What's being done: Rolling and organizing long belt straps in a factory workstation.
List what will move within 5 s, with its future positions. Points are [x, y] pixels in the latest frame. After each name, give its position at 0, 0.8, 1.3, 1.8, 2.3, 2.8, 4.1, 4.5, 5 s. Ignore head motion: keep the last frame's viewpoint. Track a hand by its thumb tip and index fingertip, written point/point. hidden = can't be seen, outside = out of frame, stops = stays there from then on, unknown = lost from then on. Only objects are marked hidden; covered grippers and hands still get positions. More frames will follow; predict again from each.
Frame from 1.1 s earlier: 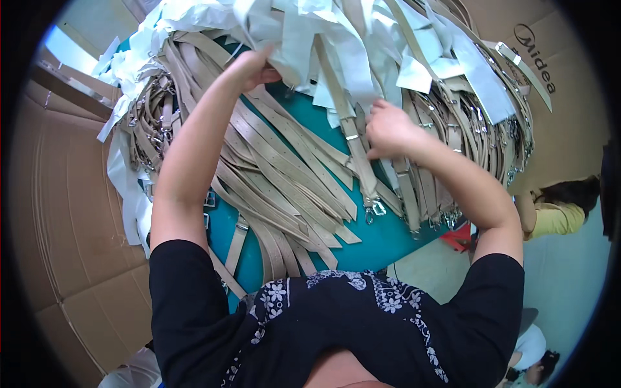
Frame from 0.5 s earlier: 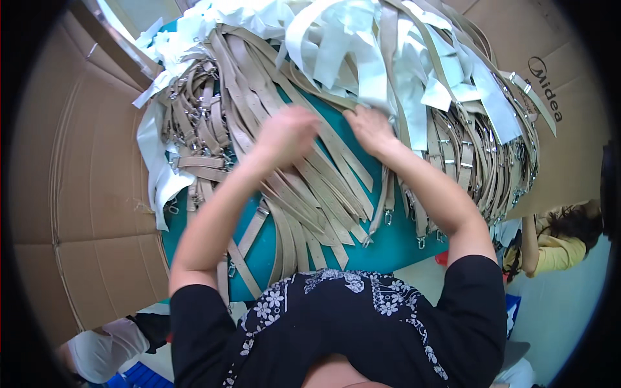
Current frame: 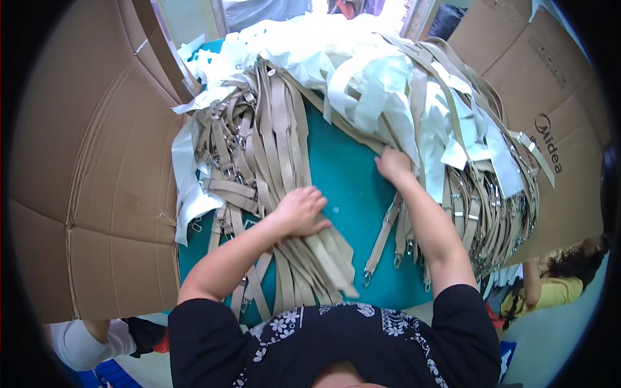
bundle of long beige straps: [294, 194] [288, 163] [284, 171] [290, 197] [291, 203] stops
pile of white paper strips: [374, 89] [382, 72] [373, 98] stops
beige strap with metal clasp: [386, 225] [342, 122] [342, 157] stops
long beige strap with holes: hidden hidden hidden [311, 155] [325, 196] [334, 197] [336, 208] [325, 207] [319, 210]
short beige strap with buckle: hidden hidden hidden hidden hidden [209, 178] [324, 276] [326, 264] [331, 247]
left hand: [330, 224]/[321, 205] [299, 114]/[294, 106] [279, 108]/[270, 95] [331, 227]/[327, 210] [228, 205]/[226, 202] [221, 178]/[212, 190] [318, 289]/[317, 275] [323, 264]/[320, 252] [330, 250]/[328, 242]
right hand: [378, 159]/[387, 152] [343, 90]/[351, 75] [287, 143]/[306, 136] [328, 173]/[337, 169] [338, 229]/[331, 233] [357, 259]/[351, 258] [344, 242]/[340, 250] [335, 286]/[333, 248] [355, 251]/[350, 257]

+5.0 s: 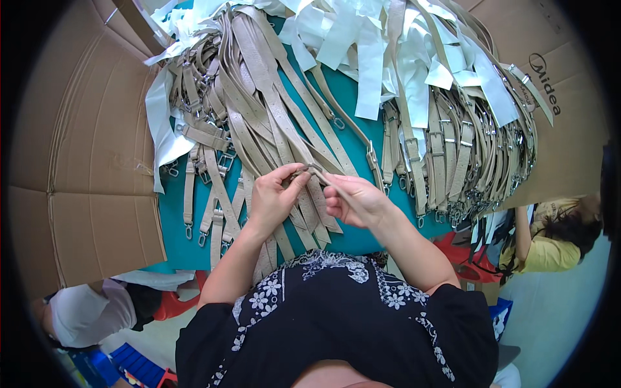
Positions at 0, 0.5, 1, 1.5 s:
long beige strap with holes: [289, 131] [297, 129] [303, 126] [290, 139]
short beige strap with buckle: [307, 172] [319, 177] [308, 154] [293, 198]
left hand: [305, 175]/[303, 167] [308, 181]/[312, 174] [307, 231]/[299, 226] [285, 185]/[277, 187]
right hand: [333, 174]/[327, 181] [318, 177]/[313, 181] [305, 154]/[304, 165] [293, 173]/[295, 189]

